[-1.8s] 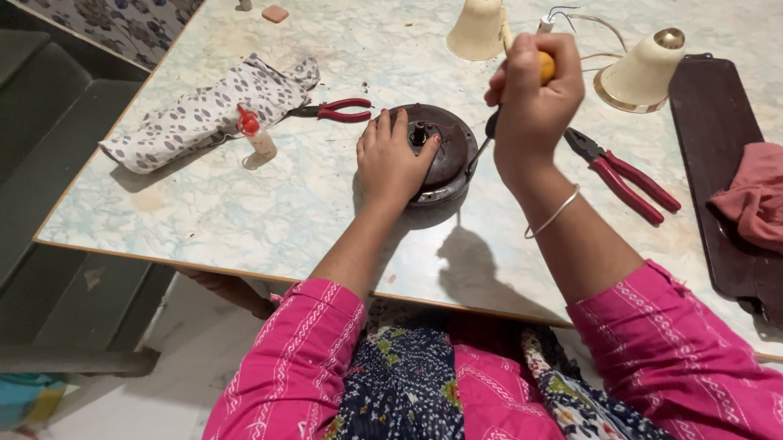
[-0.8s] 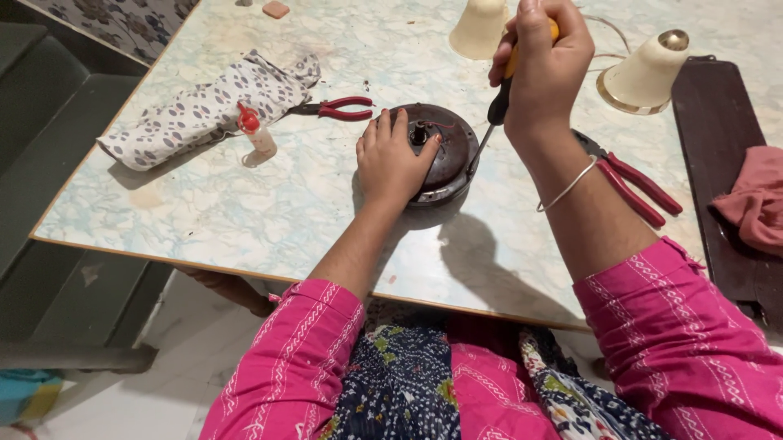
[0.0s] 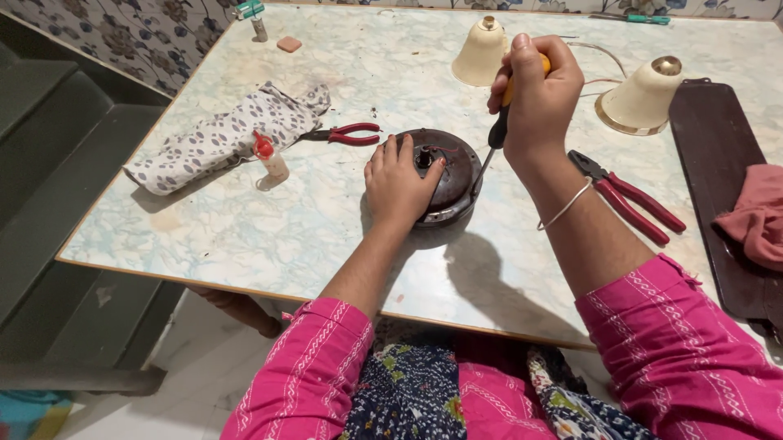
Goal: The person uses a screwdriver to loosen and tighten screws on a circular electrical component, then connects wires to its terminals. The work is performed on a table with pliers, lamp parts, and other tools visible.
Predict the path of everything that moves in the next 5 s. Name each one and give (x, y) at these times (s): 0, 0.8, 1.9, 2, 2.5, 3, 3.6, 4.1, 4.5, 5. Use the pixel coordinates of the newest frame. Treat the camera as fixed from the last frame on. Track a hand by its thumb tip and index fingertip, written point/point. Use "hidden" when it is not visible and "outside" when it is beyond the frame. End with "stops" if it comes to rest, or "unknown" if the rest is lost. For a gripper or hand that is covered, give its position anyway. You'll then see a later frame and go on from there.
yellow and black screwdriver: (500, 127) (501, 129) (496, 130) (493, 130) (494, 127) (517, 132) (497, 127) (504, 128) (512, 126) (512, 107)
left hand: (440, 162)/(404, 137) (441, 163)/(405, 137) (441, 163)/(405, 138) (441, 163)/(405, 138) (444, 163)/(405, 138) (442, 164)/(406, 137) (438, 163)/(403, 138) (439, 161)/(405, 137) (446, 164)/(412, 132) (434, 181)/(401, 126)
right hand: (523, 37)/(513, 61) (524, 39)/(514, 62) (518, 53)/(496, 67) (508, 59)/(488, 73) (497, 61)/(490, 75) (542, 41)/(537, 67) (511, 34)/(505, 63) (519, 42)/(515, 68) (527, 39)/(526, 63) (512, 70)/(517, 74)

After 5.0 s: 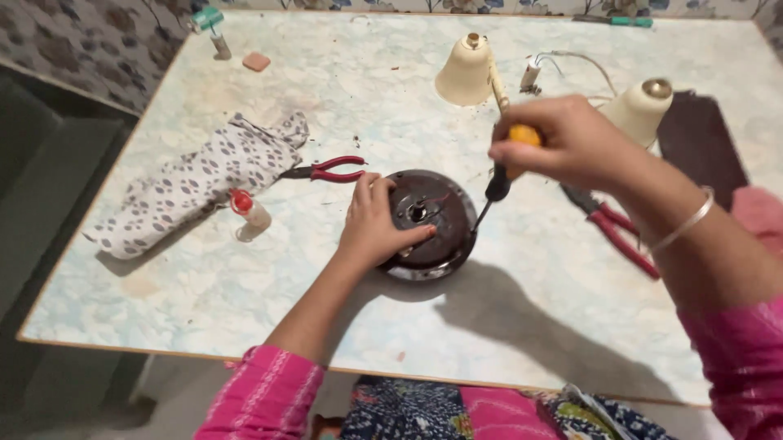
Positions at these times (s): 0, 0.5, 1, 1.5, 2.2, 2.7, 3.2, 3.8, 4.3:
yellow and black screwdriver: (499, 185) (526, 169) (515, 157) (519, 163) (536, 148) (553, 163) (538, 184) (536, 181) (535, 193)
round dark brown fan motor: (423, 224) (427, 189) (429, 207) (433, 207) (429, 216) (431, 211) (430, 206) (427, 206) (426, 214)
left hand: (431, 232)/(391, 178) (439, 207)/(403, 136) (445, 219)/(407, 158) (451, 218)/(413, 160) (401, 189)/(390, 170) (385, 189)/(383, 189) (397, 166)/(392, 166) (397, 163)/(394, 161) (412, 172)/(392, 169)
right hand: (496, 154)/(500, 149) (533, 192)/(530, 173) (527, 165)/(527, 159) (530, 173)/(533, 160) (553, 154)/(562, 136) (571, 170)/(579, 162) (549, 211)/(560, 190) (545, 208)/(552, 187) (556, 127)/(563, 117)

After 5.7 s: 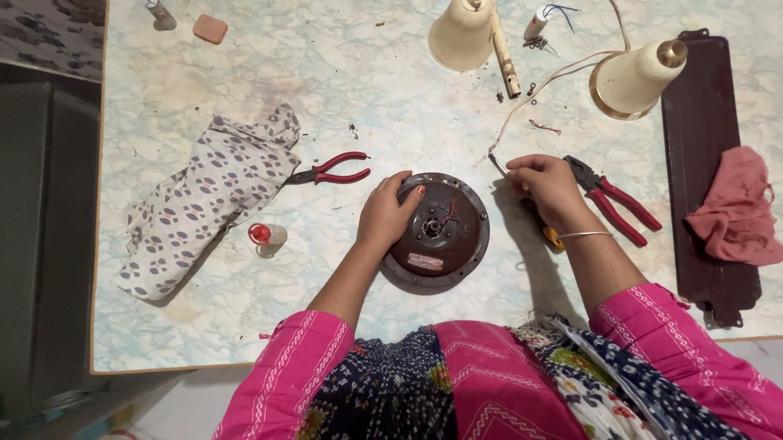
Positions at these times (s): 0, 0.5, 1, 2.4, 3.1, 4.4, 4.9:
small metal screw: (507, 169) (536, 150) (544, 139) (502, 132) (455, 181) stops
right hand: (514, 173)/(510, 169) (541, 148)/(538, 148) (552, 133)/(546, 136) (506, 123)/(505, 129) (459, 179)/(456, 183) stops

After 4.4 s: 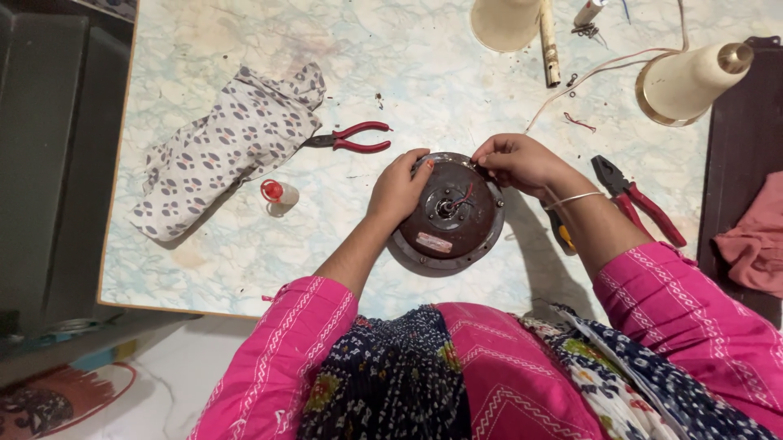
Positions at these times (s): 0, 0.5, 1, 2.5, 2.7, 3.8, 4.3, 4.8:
small metal screw: (473, 163) (473, 165) (476, 164) hidden (490, 167) (484, 166) (482, 167) (474, 168)
left hand: (431, 161)/(425, 152) (431, 162)/(426, 151) (432, 162)/(426, 152) (458, 164)/(466, 158) stops
right hand: (482, 163)/(478, 162) (479, 162)/(479, 164) (482, 163)/(480, 166) (502, 170)/(503, 166) (494, 170)/(496, 166) (489, 170)/(489, 167) (490, 168)/(488, 168) (481, 169)/(478, 170)

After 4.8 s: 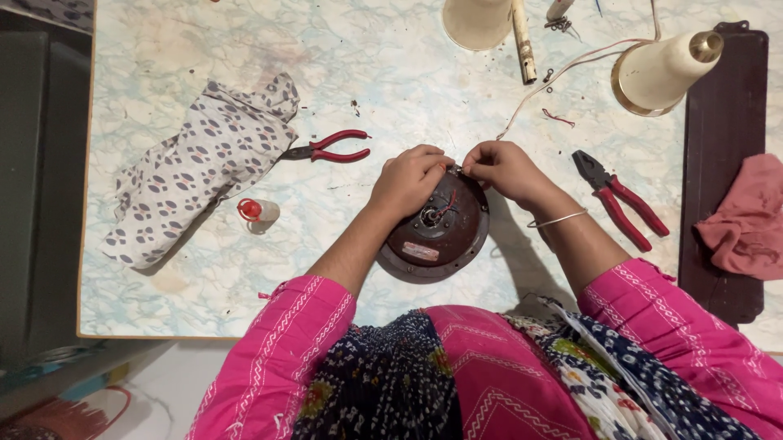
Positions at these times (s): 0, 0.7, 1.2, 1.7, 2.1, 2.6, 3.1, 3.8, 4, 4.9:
round dark brown fan motor: (432, 219) (431, 218) (431, 219) (431, 218) (436, 220) (442, 226) (445, 233) stops
left hand: (441, 165)/(450, 163) (440, 166)/(450, 163) (441, 165)/(449, 163) (441, 164)/(448, 162) (435, 163)/(443, 157) (438, 174)/(451, 166) (434, 176)/(444, 170) (449, 169)/(450, 169) (448, 169)/(449, 170) (461, 178)/(456, 176)
right hand: (467, 170)/(465, 170) (463, 165)/(464, 169) (462, 164)/(466, 168) (501, 159)/(502, 164) (489, 168)/(489, 164) (477, 166)/(478, 159) (479, 170)/(484, 168) (464, 177)/(465, 179) (469, 174)/(468, 176) (473, 171)/(465, 155)

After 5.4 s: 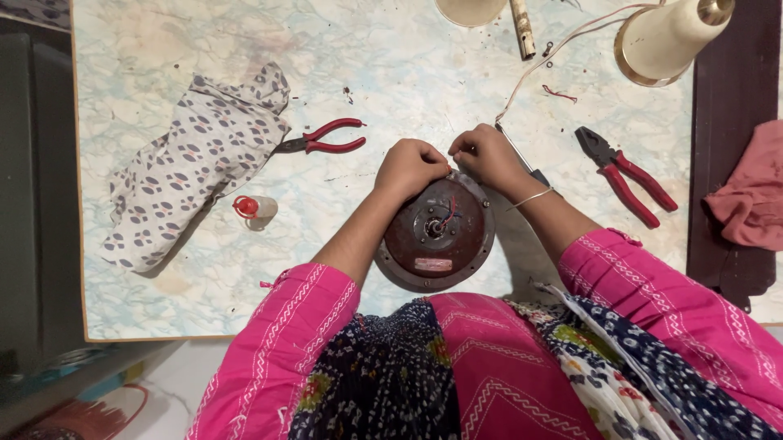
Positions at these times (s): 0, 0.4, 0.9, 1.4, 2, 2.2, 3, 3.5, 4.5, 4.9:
right hand: (459, 160)/(455, 152) (463, 147)/(459, 141) (466, 160)/(464, 152) (467, 172)/(463, 164) (465, 173)/(461, 164) (458, 175)/(453, 166) (457, 181)/(450, 172) (457, 181)/(453, 176) (459, 182)/(448, 174) (455, 178)/(450, 170)

